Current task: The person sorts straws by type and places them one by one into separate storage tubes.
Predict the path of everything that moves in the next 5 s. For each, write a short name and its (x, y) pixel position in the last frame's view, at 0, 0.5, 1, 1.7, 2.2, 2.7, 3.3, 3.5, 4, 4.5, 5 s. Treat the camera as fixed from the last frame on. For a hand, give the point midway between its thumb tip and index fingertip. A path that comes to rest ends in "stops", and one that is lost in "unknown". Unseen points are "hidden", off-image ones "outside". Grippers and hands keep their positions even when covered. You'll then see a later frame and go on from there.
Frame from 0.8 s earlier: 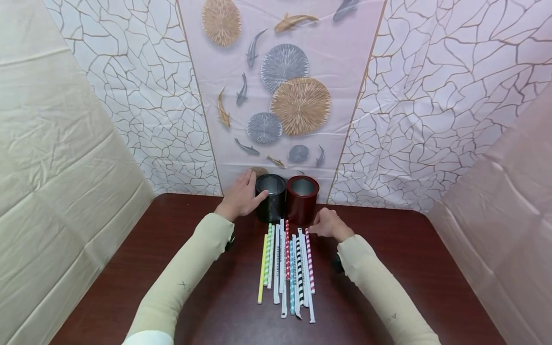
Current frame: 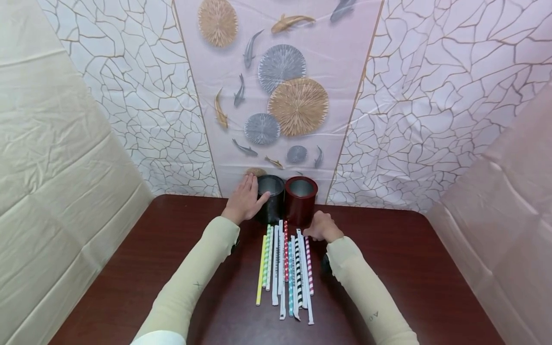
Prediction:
pink and white striped straw: (309, 265) (311, 264) (309, 265) (310, 258) (307, 221) (296, 183) (285, 155) (282, 155) (275, 171) (274, 190) (274, 190)
right hand: (313, 233) (310, 232) (309, 229) (308, 219) (307, 189) (300, 151) (295, 126) (292, 131) (285, 152) (285, 155) (292, 156)

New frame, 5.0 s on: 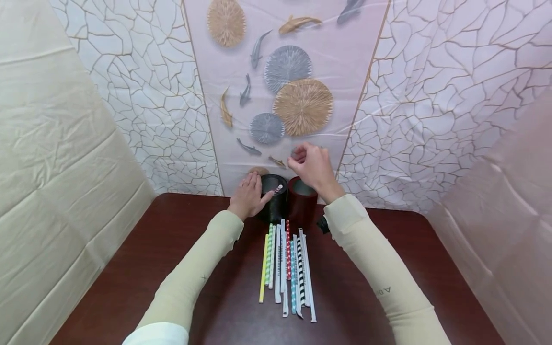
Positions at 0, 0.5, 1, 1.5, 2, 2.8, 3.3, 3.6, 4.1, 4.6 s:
black and white striped straw: (301, 272) (301, 272) (301, 272) (301, 272) (301, 272) (301, 272) (301, 270) (302, 270) (304, 263) (309, 247)
right hand: (296, 156) (308, 168) (311, 200) (308, 226) (303, 243) (302, 243) (299, 241) (301, 240) (304, 237) (310, 222)

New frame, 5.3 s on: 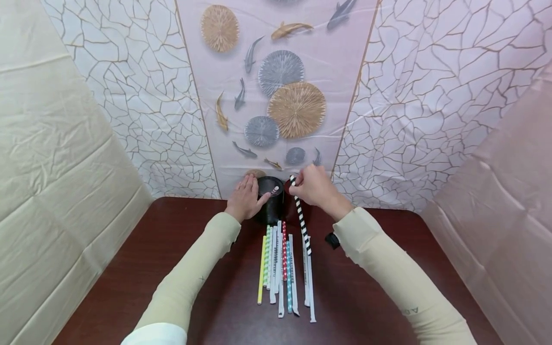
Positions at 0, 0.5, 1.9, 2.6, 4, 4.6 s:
black and white striped straw: (301, 216) (292, 180) (280, 163) (277, 187) stops
right hand: (300, 190) (295, 153) (290, 146) (289, 153) (297, 207) (292, 225)

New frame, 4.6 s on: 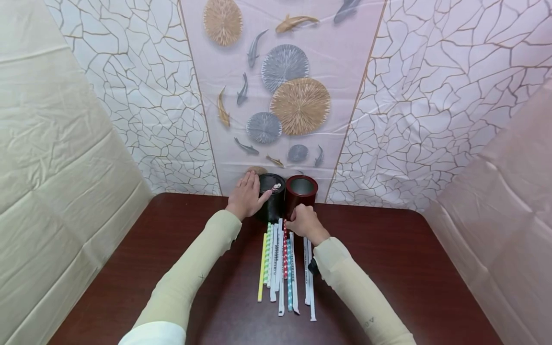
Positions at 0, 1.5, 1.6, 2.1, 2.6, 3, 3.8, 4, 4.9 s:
red straw with white pattern: (285, 249) (285, 249) (285, 249) (286, 249) (288, 247) (290, 244) (291, 208) (290, 196) (286, 148)
right hand: (294, 224) (289, 227) (289, 226) (290, 227) (293, 227) (292, 224) (293, 187) (294, 175) (294, 133)

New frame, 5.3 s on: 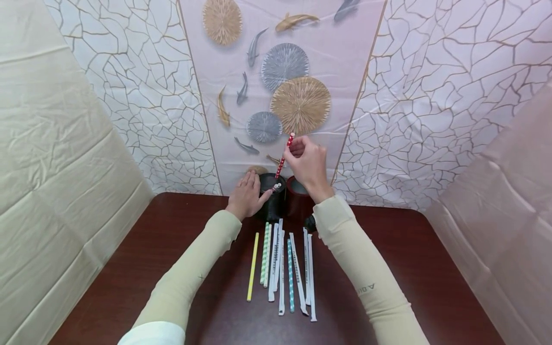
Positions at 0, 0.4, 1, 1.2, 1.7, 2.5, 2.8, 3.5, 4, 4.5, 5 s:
red straw with white pattern: (284, 157) (279, 174) (262, 182) stops
blue and white patterned straw: (291, 275) (291, 275) (291, 275) (291, 275) (291, 275) (291, 275) (291, 275) (290, 275) (292, 272) (294, 269) (298, 263)
right hand: (293, 147) (288, 158) (293, 158) (295, 159) (297, 178) (297, 231) (299, 245) (295, 247) (292, 245) (294, 239) (295, 232)

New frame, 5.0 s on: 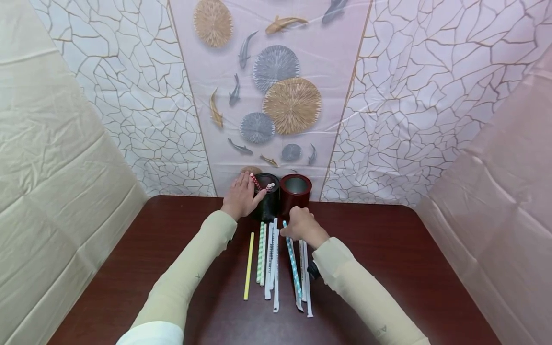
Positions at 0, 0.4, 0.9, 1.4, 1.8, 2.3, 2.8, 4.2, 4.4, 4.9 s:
blue and white patterned straw: (292, 260) (296, 250) (296, 228) (290, 193) (289, 168) (281, 156) (274, 163) (275, 182) hidden hidden
right hand: (290, 230) (294, 223) (296, 201) (292, 166) (294, 148) (290, 143) (283, 151) (283, 165) (282, 173) (271, 204)

